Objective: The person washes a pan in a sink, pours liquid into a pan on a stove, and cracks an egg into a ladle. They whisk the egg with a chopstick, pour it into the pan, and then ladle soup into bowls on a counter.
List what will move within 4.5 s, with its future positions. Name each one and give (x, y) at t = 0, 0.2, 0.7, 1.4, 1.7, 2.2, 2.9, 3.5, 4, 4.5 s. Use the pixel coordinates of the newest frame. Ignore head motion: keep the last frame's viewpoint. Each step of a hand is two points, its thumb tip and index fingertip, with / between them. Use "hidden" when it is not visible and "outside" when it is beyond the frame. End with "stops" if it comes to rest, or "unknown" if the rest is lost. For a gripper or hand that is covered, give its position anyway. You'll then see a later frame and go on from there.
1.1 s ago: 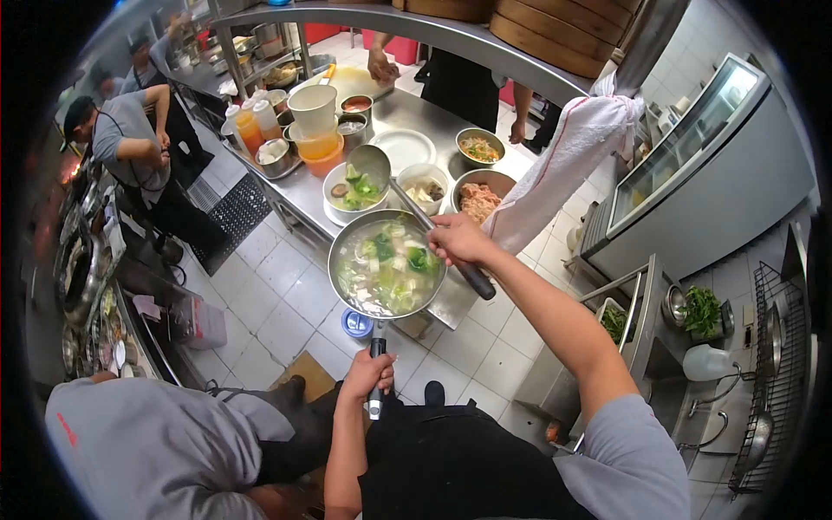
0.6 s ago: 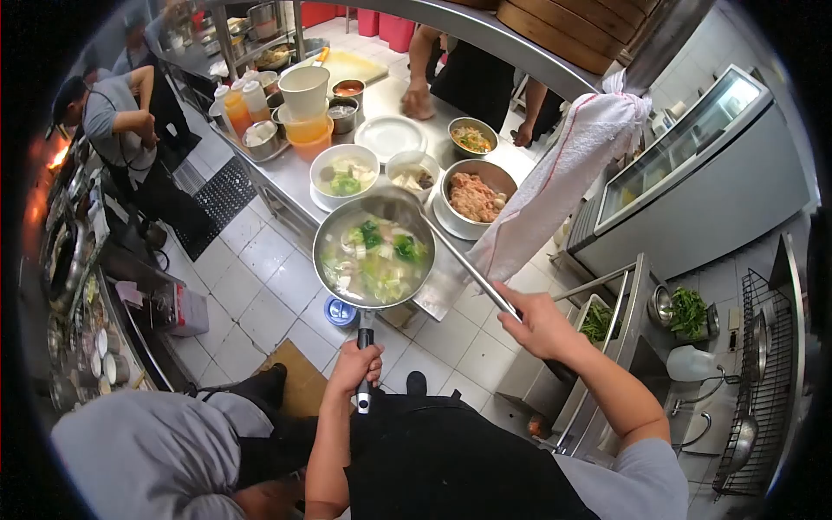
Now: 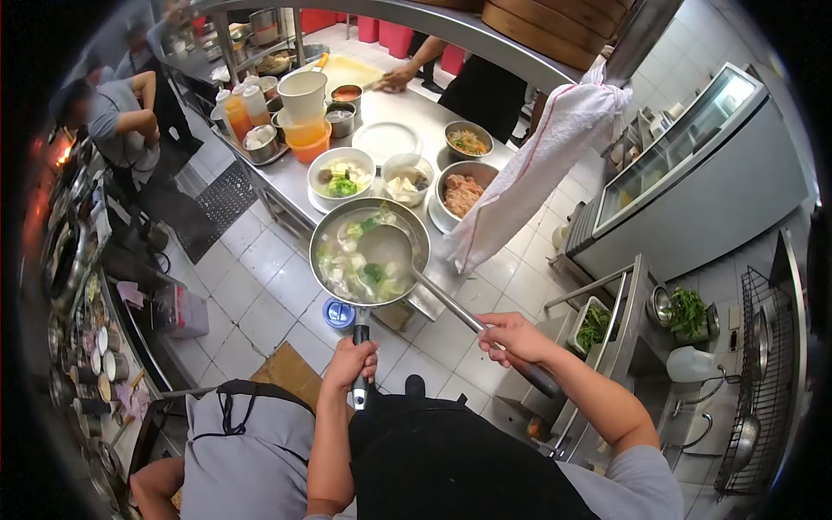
long metal ladle with dark handle: (449, 303) (451, 295) (447, 242) (447, 295) (451, 306) (448, 310) (471, 206) (445, 209) (438, 272) (414, 277)
left hand: (377, 345)/(367, 351) (376, 345)/(367, 351) (374, 345)/(364, 349) (372, 344)/(362, 351) (371, 343)/(359, 351) (367, 346)/(357, 353) (361, 347)/(352, 352) (360, 345)/(349, 351) (363, 345)/(352, 352) (376, 345)/(367, 354)
right hand: (484, 336)/(471, 322) (492, 318)/(476, 313) (484, 284)/(472, 261) (491, 319)/(475, 307) (495, 326)/(478, 317) (487, 326)/(474, 325) (497, 222)/(496, 230) (455, 243)/(456, 243) (469, 314)/(463, 286) (429, 314)/(422, 304)

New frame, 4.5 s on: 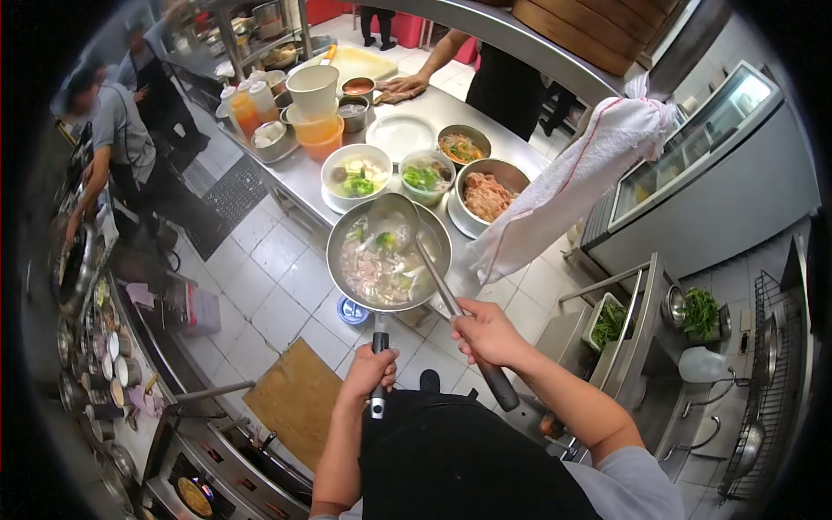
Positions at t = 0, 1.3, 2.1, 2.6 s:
long metal ladle with dark handle: (438, 285) (441, 284) (429, 199) (419, 186)
left hand: (398, 352)/(388, 361) (384, 351)/(375, 358) (374, 349)/(362, 355) (371, 348)/(357, 355)
right hand: (454, 323)/(446, 311) (478, 325)/(465, 312) (449, 221)/(445, 220) (445, 213)/(440, 210)

